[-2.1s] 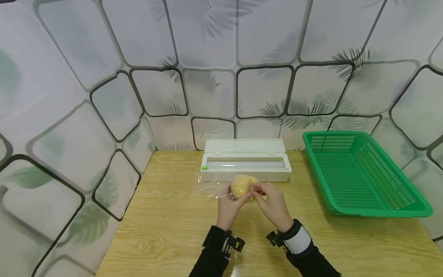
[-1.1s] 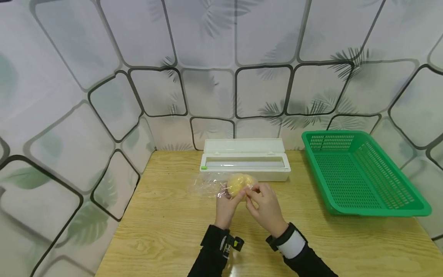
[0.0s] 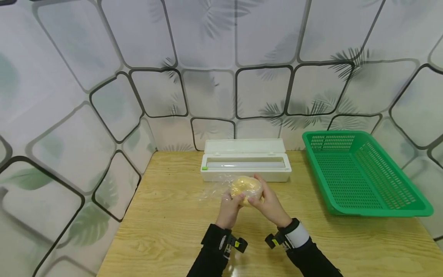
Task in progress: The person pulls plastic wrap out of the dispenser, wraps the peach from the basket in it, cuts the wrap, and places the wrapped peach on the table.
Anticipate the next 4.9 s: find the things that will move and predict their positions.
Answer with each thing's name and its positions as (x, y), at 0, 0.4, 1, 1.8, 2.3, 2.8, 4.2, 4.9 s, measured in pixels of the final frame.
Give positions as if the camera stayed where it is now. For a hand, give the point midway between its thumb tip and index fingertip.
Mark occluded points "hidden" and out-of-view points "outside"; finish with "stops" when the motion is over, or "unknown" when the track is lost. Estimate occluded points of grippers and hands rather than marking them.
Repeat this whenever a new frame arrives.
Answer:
right hand: (251, 184) (253, 185) (253, 184) (252, 187) (250, 191) (245, 192) (253, 192) (251, 193)

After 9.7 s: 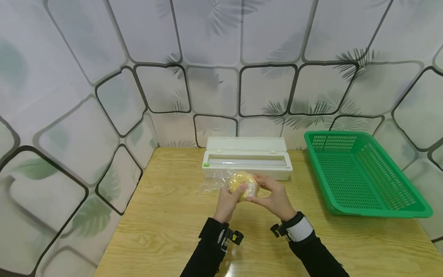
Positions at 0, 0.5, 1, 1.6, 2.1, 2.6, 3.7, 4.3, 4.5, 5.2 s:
yellow and pink peach: (244, 186) (243, 186) (243, 185) (244, 178) (249, 174) (251, 174) (248, 180) (235, 177) (233, 177) (234, 181)
clear plastic wrap sheet: (230, 184) (229, 182) (229, 183) (228, 178) (234, 172) (240, 173) (263, 173) (251, 171) (250, 172) (252, 178)
left hand: (245, 182) (245, 181) (244, 181) (243, 180) (239, 182) (238, 179) (245, 178) (234, 176) stops
right hand: (251, 188) (250, 186) (249, 186) (253, 182) (260, 177) (263, 178) (252, 186) (272, 183) (283, 180) (290, 180)

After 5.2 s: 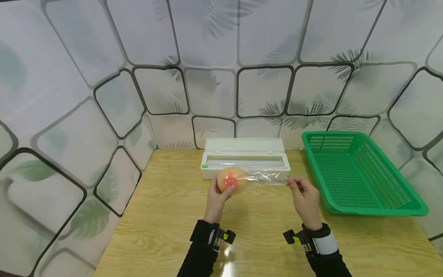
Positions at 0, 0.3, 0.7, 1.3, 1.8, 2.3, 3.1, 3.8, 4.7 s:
yellow and pink peach: (232, 181) (233, 183) (234, 183) (236, 185) (235, 185) (235, 186) (235, 185) (235, 187) (243, 190)
clear plastic wrap sheet: (250, 178) (251, 181) (252, 184) (253, 189) (253, 187) (253, 186) (252, 185) (251, 186) (252, 190)
left hand: (230, 178) (231, 179) (232, 180) (235, 181) (234, 183) (233, 183) (232, 183) (233, 184) (240, 188)
right hand: (287, 180) (292, 181) (281, 184) (268, 190) (278, 189) (287, 180) (285, 180) (281, 183) (274, 186)

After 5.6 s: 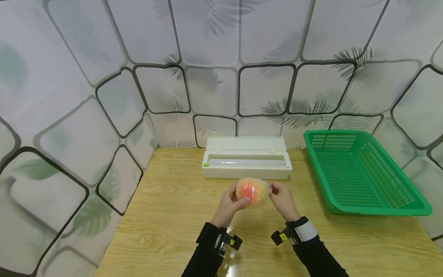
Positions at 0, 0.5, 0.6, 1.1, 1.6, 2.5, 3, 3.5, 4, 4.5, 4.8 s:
right hand: (266, 188) (266, 191) (266, 190) (262, 183) (254, 190) (254, 189) (255, 188) (254, 191) (254, 194) (254, 195) (260, 194)

